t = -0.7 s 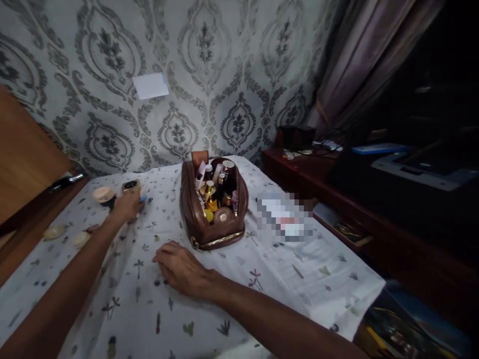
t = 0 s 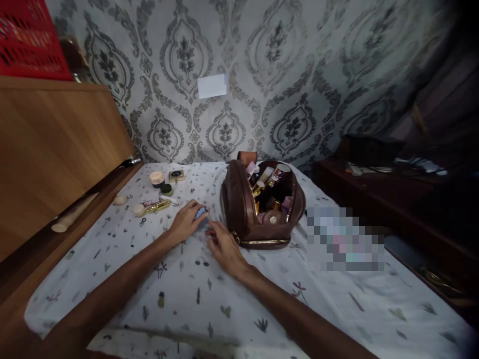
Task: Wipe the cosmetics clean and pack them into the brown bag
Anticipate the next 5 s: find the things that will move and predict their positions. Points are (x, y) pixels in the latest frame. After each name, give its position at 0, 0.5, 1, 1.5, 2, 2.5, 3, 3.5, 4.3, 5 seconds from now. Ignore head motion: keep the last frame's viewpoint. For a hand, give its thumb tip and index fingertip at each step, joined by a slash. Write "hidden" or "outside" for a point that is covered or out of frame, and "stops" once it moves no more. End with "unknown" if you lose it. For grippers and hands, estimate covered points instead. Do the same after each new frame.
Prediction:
blue cleaning cloth: (200, 212) (196, 227) (194, 227) (192, 217) (195, 222) (199, 227) (199, 220) (197, 220) stops
left hand: (207, 212)/(207, 210) (201, 211)/(203, 216) (201, 212)/(203, 212) (196, 205)/(198, 207) (207, 216)/(214, 217) (210, 222)/(215, 218) (210, 227)/(208, 213) (209, 229)/(208, 211) (204, 218)/(205, 218) (200, 210)/(203, 200)
right hand: (209, 238)/(202, 222) (199, 229)/(206, 218) (202, 228)/(209, 217) (200, 232)/(206, 219) (200, 236)/(205, 222) (200, 235)/(206, 218) (200, 236)/(204, 219) (196, 240)/(200, 221) (202, 234)/(207, 217) (200, 234)/(204, 220)

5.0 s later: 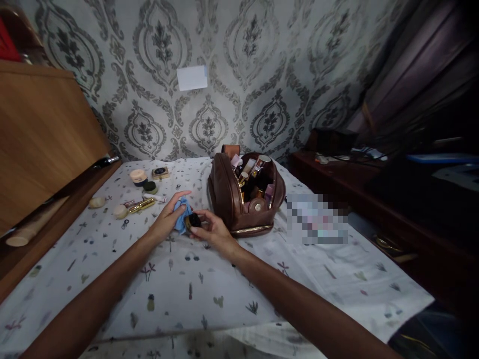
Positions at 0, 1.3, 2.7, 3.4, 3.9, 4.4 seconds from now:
left hand: (187, 205)/(190, 195) (194, 229)/(194, 212) (198, 223)/(197, 214) (203, 225)/(197, 216) (199, 219)/(194, 214) (199, 217)/(192, 217)
right hand: (189, 229)/(192, 215) (192, 223)/(200, 211) (195, 216)/(198, 224) (204, 209)/(194, 223) (200, 212)/(194, 221) (202, 213)/(196, 216)

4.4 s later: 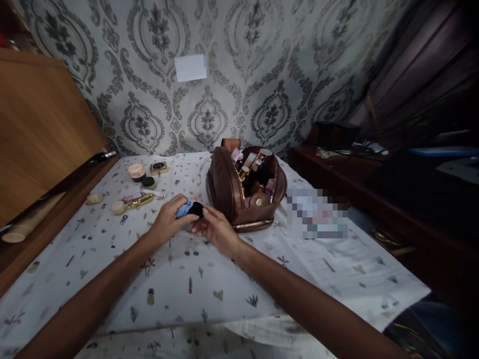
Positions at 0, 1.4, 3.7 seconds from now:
blue cleaning cloth: (183, 208) (240, 148) (224, 156)
small dark bottle with black cap: (195, 210) (288, 140) hidden
left hand: (198, 213)/(191, 212) (237, 147)/(248, 146) (229, 155)/(237, 154)
right hand: (201, 208)/(195, 211) (301, 126)/(280, 139) (239, 118)/(246, 130)

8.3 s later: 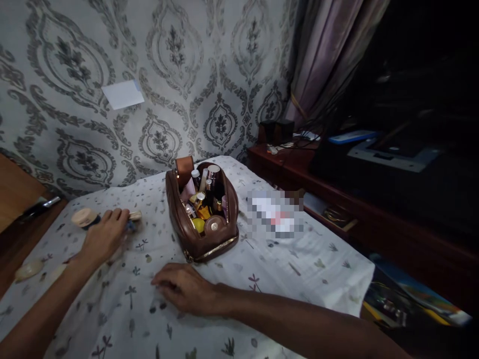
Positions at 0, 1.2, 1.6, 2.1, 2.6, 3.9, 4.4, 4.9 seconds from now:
blue cleaning cloth: (130, 225) (138, 262) (121, 258) (138, 265) (120, 262) (135, 272) (125, 277) (114, 284)
square gold compact with black round center: (132, 216) (151, 258) (140, 272) (147, 275) (142, 261) (151, 269) (142, 280) (134, 297)
left hand: (123, 227)/(130, 223) (139, 244)/(143, 238) (117, 237)/(123, 233) (135, 246)/(146, 249) (126, 245)/(131, 249) (139, 250)/(144, 249) (136, 250)/(135, 258) (141, 264)/(141, 264)
right hand: (160, 290)/(150, 284) (149, 265)/(154, 245) (142, 277)/(141, 266) (140, 274)/(141, 263) (145, 267)/(150, 248) (155, 255)/(153, 245) (140, 283)/(140, 253) (140, 302)/(129, 269)

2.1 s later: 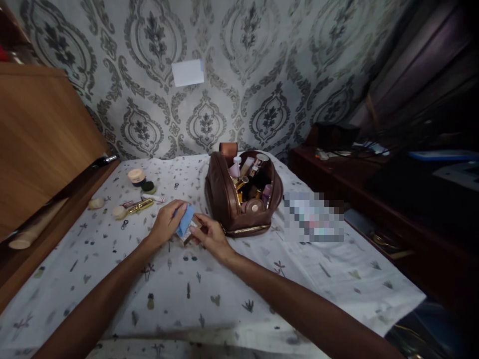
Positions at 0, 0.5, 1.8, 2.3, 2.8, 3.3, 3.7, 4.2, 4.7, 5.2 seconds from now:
blue cleaning cloth: (184, 220) (172, 214) (180, 225) (174, 225) (164, 229) (167, 226) (172, 227) (166, 222) (175, 227) (172, 226)
square gold compact with black round center: (190, 230) (188, 218) (192, 228) (187, 232) (185, 240) (182, 234) (186, 233) (184, 219) (185, 225) (184, 227)
left hand: (186, 205)/(190, 211) (179, 202)/(179, 207) (187, 209)/(188, 210) (186, 208)/(182, 215) (185, 221)/(183, 222) (181, 208)/(188, 212) (187, 214)/(184, 219) (172, 197)/(177, 204) (182, 207)/(186, 214) (177, 203)/(173, 217)
right hand: (187, 227)/(185, 220) (191, 223)/(193, 211) (197, 217)/(194, 210) (189, 232)/(186, 212) (194, 244)/(179, 220) (190, 231)/(190, 232) (185, 242)/(191, 225) (190, 225)/(191, 224) (187, 229)/(188, 227) (184, 237)/(193, 235)

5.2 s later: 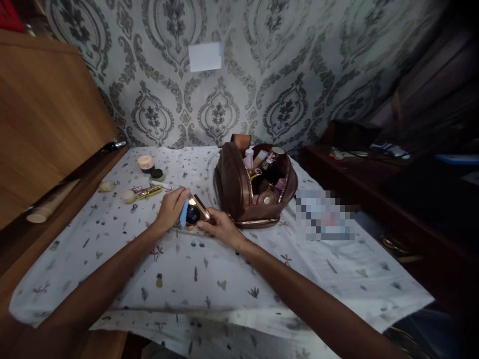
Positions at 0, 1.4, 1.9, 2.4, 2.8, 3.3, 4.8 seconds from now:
blue cleaning cloth: (183, 212) (188, 215) (183, 214) (180, 210) (185, 198) (192, 202) (182, 214)
left hand: (189, 189)/(183, 203) (195, 196)/(192, 205) (189, 189)/(189, 200) (187, 187)/(188, 198) (190, 194)/(192, 186) (198, 200)/(199, 206) (195, 195)/(193, 201)
right hand: (194, 223)/(202, 222) (195, 222)/(202, 224) (193, 227)/(194, 225) (200, 217)/(198, 205) (197, 221)/(198, 210) (198, 219)/(196, 210) (206, 224)/(194, 214)

